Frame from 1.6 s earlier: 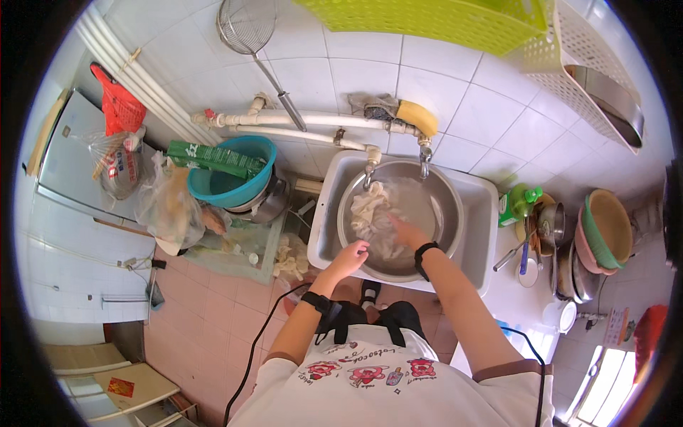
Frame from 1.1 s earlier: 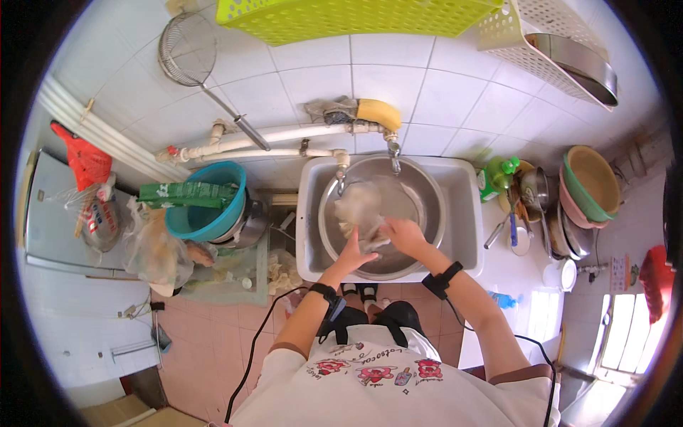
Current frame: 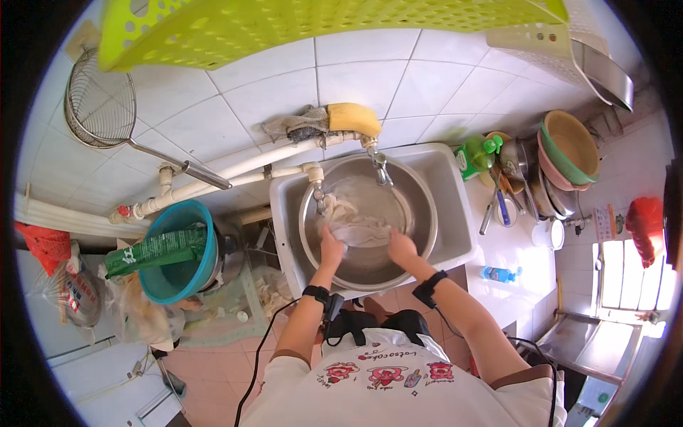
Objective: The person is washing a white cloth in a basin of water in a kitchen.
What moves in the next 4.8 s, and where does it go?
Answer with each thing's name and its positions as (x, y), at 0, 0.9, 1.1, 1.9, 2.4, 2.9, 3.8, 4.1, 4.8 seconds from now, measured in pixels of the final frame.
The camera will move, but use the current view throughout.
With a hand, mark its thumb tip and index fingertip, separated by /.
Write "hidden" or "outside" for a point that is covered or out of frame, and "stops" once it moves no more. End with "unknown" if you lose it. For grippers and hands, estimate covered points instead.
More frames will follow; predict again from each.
white cloth: (361, 233) (347, 241) (344, 246) (346, 241) (346, 252) (332, 243) (335, 246) (347, 257) (361, 244)
left hand: (336, 240)/(331, 227) (351, 251)/(346, 238) (349, 254)/(350, 242) (345, 252)/(344, 242) (344, 252)/(339, 247) (338, 259)/(337, 245) (346, 251)/(350, 245) (345, 256)/(348, 249) (352, 252)/(349, 244)
right hand: (386, 242)/(387, 234) (349, 255)/(349, 241) (349, 252)/(345, 238) (344, 254)/(343, 250) (346, 233)/(348, 232) (338, 256)/(329, 243) (341, 261)/(334, 241) (352, 247)/(342, 233) (373, 247)/(363, 222)

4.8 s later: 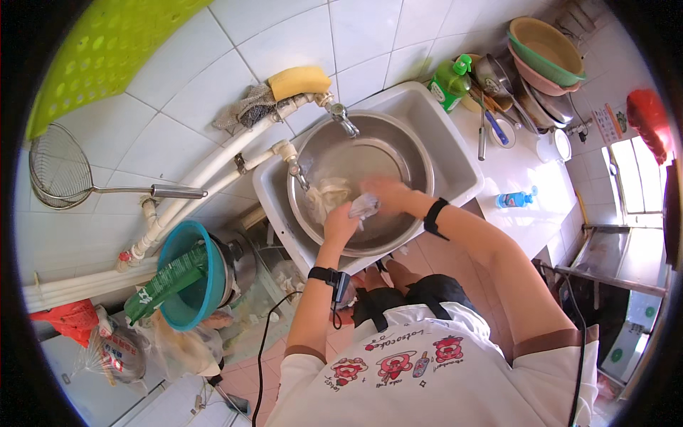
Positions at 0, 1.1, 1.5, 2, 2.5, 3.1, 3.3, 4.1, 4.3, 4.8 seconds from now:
white cloth: (364, 206) (357, 189) (351, 208) (350, 214) (363, 202) (358, 170) (360, 177) (341, 187) (330, 189) (344, 177)
left hand: (357, 217)/(352, 210) (360, 202)/(353, 177) (340, 217)/(339, 200) (356, 234)/(355, 223) (368, 217)/(362, 190) (389, 206)/(378, 175) (393, 203)/(381, 178) (335, 184)/(335, 165) (316, 185)/(320, 176) (315, 171)/(335, 165)
right hand: (378, 206)/(360, 183) (375, 199)/(371, 181) (369, 210)/(360, 198) (372, 235)/(362, 227) (374, 212)/(365, 192) (351, 171)/(349, 150) (342, 176)/(342, 154) (359, 207)/(355, 167) (338, 222)/(341, 167) (350, 203)/(345, 182)

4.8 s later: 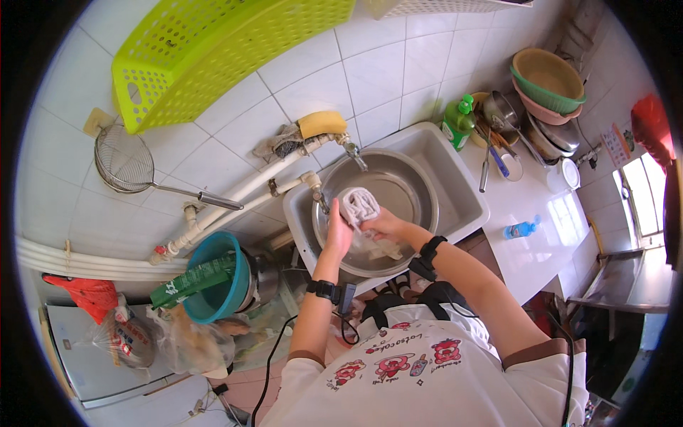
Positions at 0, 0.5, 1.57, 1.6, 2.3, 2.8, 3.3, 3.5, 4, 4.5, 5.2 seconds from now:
white cloth: (357, 206) (369, 218) (365, 215) (367, 214) (356, 215) (369, 218) (366, 212) (366, 210) (362, 228) (362, 226) (357, 244)
left hand: (333, 199)/(351, 195) (347, 204)/(359, 191) (371, 205)/(365, 202) (370, 205)/(363, 202) (357, 210)/(348, 208) (333, 199)/(358, 191) (370, 202)/(366, 198) (369, 201)/(361, 199) (356, 222)/(355, 223) (351, 219)/(352, 224) (350, 250)/(346, 245)
right hand: (361, 228)/(358, 210) (382, 224)/(372, 232) (363, 234)/(362, 230) (362, 235)/(362, 230) (363, 228)/(364, 217) (369, 229)/(364, 228) (362, 234)/(361, 233) (363, 235)/(366, 229) (368, 241)/(369, 231) (368, 235)/(365, 226) (366, 235)/(357, 227)

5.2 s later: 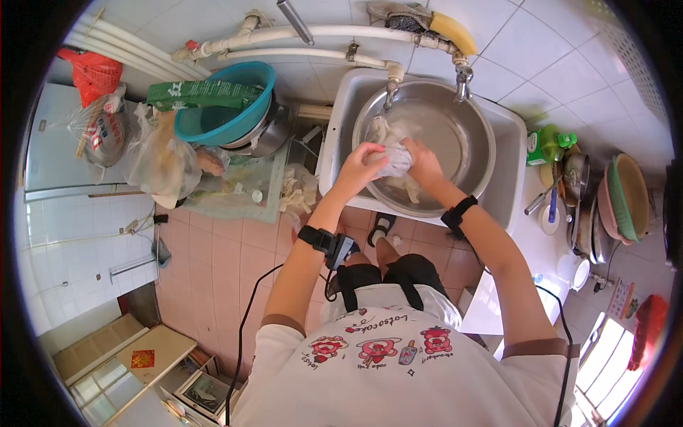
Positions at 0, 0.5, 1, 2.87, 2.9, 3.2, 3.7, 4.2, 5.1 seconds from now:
white cloth: (393, 160) (357, 192) (248, 293) (258, 297) (261, 295) (263, 295) (247, 278) (214, 213) (246, 186)
left hand: (387, 159)/(384, 152) (353, 213)/(341, 189) (240, 302)/(231, 293) (239, 307)/(230, 290) (241, 306)/(232, 290) (233, 296)/(222, 283) (210, 278)/(212, 273) (199, 231)/(196, 221) (242, 246)/(242, 241)
right hand: (404, 159)/(403, 145) (382, 185)/(365, 165) (270, 296)/(257, 280) (264, 258)/(262, 262) (267, 258)/(267, 262) (289, 293)/(295, 258) (284, 265)/(286, 258) (258, 178)/(259, 172) (247, 213)/(241, 187)

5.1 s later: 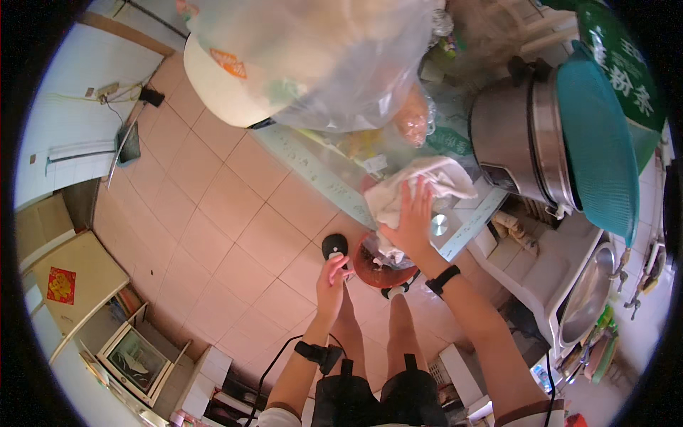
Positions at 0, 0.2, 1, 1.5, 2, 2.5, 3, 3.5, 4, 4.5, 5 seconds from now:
white cloth: (416, 187) (375, 168) (329, 174) (458, 272) (455, 216) (424, 152) (463, 180) (484, 208) (424, 206) (299, 157) (412, 251)
left hand: (342, 269)/(342, 257) (323, 272)/(325, 262) (331, 291)/(333, 283) (396, 304)/(398, 294) (375, 292)/(376, 285) (337, 282)/(341, 275) (365, 291)/(369, 286) (373, 302)/(377, 295) (328, 287)/(333, 281) (314, 292)/(319, 286) (377, 322)/(378, 315)
right hand: (384, 223)/(408, 182) (350, 206)/(361, 157) (337, 224)/(330, 204) (460, 301)/(477, 274) (436, 232)/(460, 208) (399, 152)/(427, 130) (448, 192)/(463, 169) (480, 208)/(495, 191) (399, 216)/(420, 196) (281, 175)/(274, 158) (406, 268)/(399, 258)

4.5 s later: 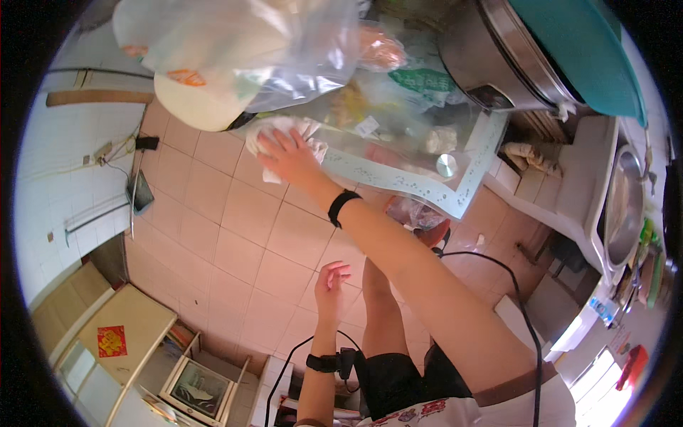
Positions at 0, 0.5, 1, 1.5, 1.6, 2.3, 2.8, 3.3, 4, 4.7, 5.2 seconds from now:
white cloth: (285, 144) (427, 202) (523, 247) (492, 254) (439, 273) (183, 399) (122, 367) (104, 361) (74, 327) (51, 283) (34, 245)
left hand: (339, 270)/(343, 263) (410, 284)/(410, 278) (430, 316)/(431, 303) (277, 371)/(273, 357) (261, 370)/(256, 359) (196, 404)/(184, 399) (130, 379)/(136, 373) (110, 372)/(113, 373) (78, 340)/(79, 340) (48, 287)/(48, 286) (34, 252)/(32, 248)
right hand: (274, 166)/(261, 153) (426, 222)/(415, 213) (521, 247)/(522, 237) (482, 256)/(488, 230) (429, 274)/(430, 239) (162, 397)/(162, 387) (114, 363)/(115, 358) (86, 343)/(88, 339) (65, 309)/(66, 307) (47, 272)/(50, 267) (30, 236)/(33, 235)

